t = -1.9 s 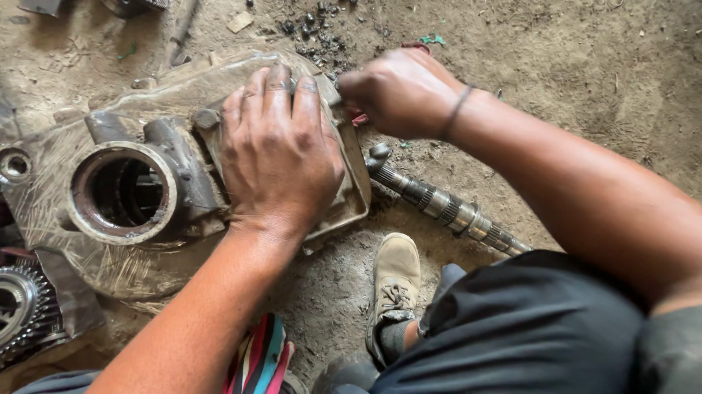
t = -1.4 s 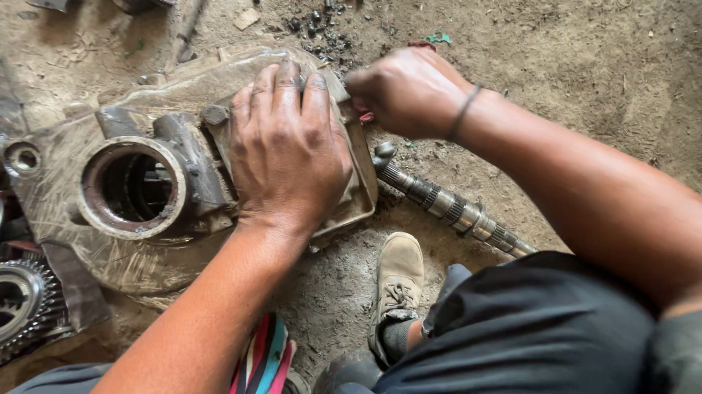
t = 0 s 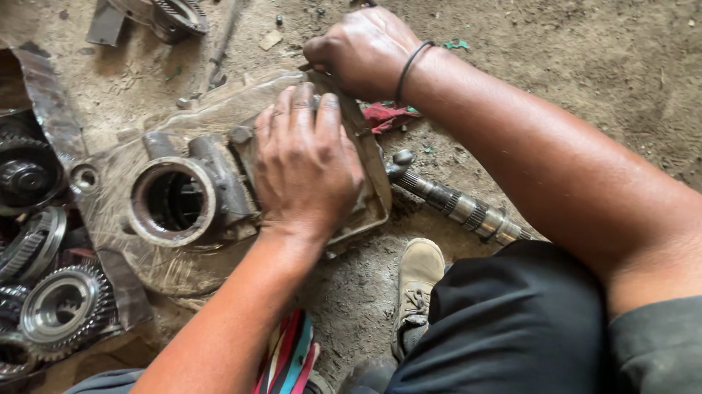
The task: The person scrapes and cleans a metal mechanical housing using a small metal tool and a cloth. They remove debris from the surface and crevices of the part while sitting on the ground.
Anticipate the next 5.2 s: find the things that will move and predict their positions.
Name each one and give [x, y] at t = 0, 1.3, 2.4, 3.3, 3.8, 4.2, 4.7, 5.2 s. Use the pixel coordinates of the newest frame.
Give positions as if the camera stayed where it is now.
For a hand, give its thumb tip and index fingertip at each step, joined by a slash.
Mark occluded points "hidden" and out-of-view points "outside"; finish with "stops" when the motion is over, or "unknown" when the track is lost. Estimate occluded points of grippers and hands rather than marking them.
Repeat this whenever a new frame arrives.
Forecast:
grey metal gearbox housing: [233, 184] [223, 206] [247, 186] [252, 167] [258, 168] stops
small metal scraping tool: [306, 67] [364, 116] [273, 273] [289, 258] [288, 255] [286, 258] [284, 262] hidden
left hand: [329, 123]/[321, 91] [319, 134]/[308, 111] [194, 273]/[173, 270] [224, 259]/[204, 264] [233, 264]/[199, 277] [222, 261]/[201, 270] [228, 265]/[204, 273] [218, 263]/[203, 274]
right hand: [324, 64]/[323, 64] [376, 117]/[393, 120] [300, 280]/[279, 267] [316, 267]/[301, 254] [312, 278]/[300, 263] [313, 279]/[285, 254] [309, 285]/[293, 264] [308, 275]/[286, 253]

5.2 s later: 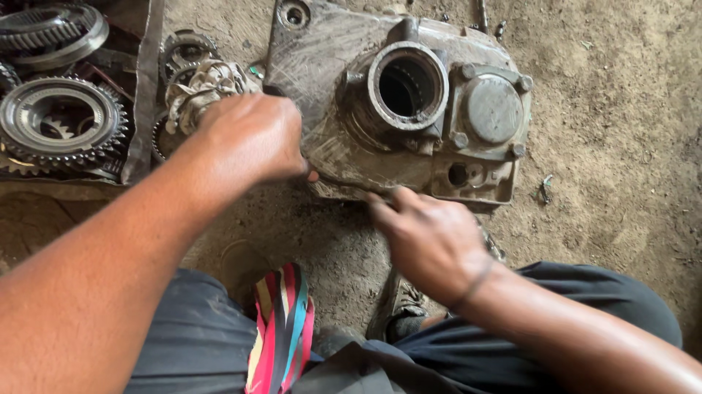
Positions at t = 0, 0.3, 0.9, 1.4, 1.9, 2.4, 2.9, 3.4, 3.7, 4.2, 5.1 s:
left hand: [283, 162]/[262, 162] [283, 163]/[265, 157] [285, 166]/[261, 160] [281, 164]/[258, 163] [292, 175]/[256, 162] [286, 164]/[259, 160] [285, 162]/[259, 158] [292, 166]/[262, 155] [292, 165]/[261, 157] [290, 159]/[267, 151] [284, 157]/[258, 156]
right hand: [390, 221]/[371, 191] [397, 224]/[377, 194] [393, 227]/[377, 198] [402, 230]/[377, 197] [398, 222]/[381, 200] [396, 218]/[383, 193] [400, 224]/[382, 196] [400, 227]/[381, 198] [402, 224]/[382, 192] [402, 221]/[389, 193] [405, 213]/[379, 188]

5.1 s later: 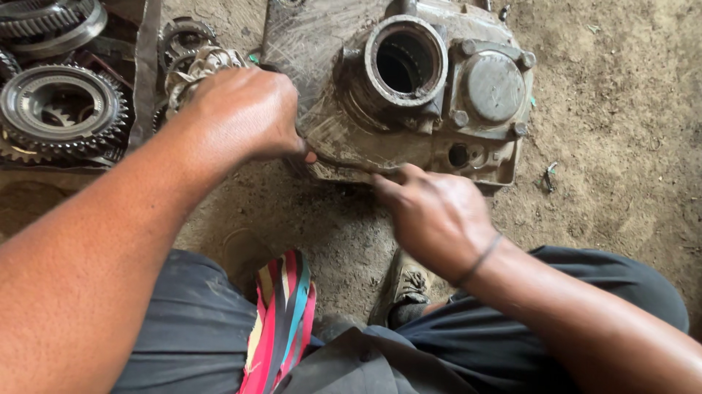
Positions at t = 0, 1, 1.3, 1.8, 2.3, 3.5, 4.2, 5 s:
left hand: [281, 144]/[254, 142] [287, 148]/[258, 139] [292, 158]/[258, 142] [297, 145]/[267, 142] [310, 145]/[262, 144] [339, 210]/[339, 195] [345, 244]/[339, 193] [339, 236]/[337, 190]
right hand: [403, 200]/[377, 175] [382, 197]/[369, 186] [377, 196]/[363, 180] [373, 198]/[357, 179] [359, 194]/[356, 186] [371, 207]/[363, 176] [360, 211]/[352, 209] [359, 211]/[355, 215]

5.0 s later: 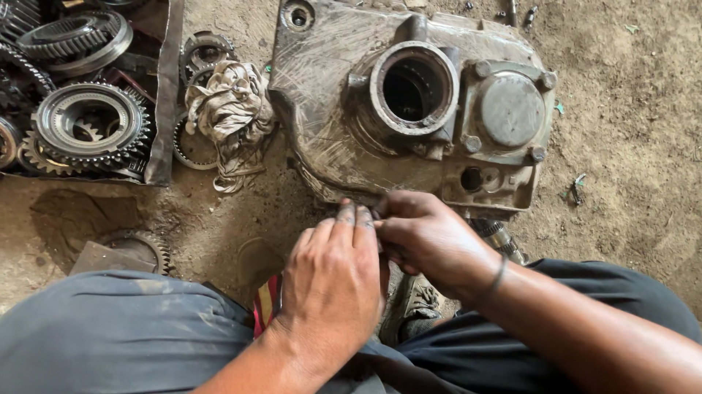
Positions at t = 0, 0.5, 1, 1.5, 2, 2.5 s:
left hand: [354, 250]/[351, 203] [356, 254]/[346, 204] [354, 253]/[346, 204] [353, 263]/[349, 205] [371, 263]/[362, 195] [350, 247]/[352, 204]
right hand: [373, 224]/[369, 228] [367, 220]/[363, 222] [363, 221]/[356, 224] [369, 226]/[363, 229] [388, 228]/[395, 222] [373, 252]/[380, 237]

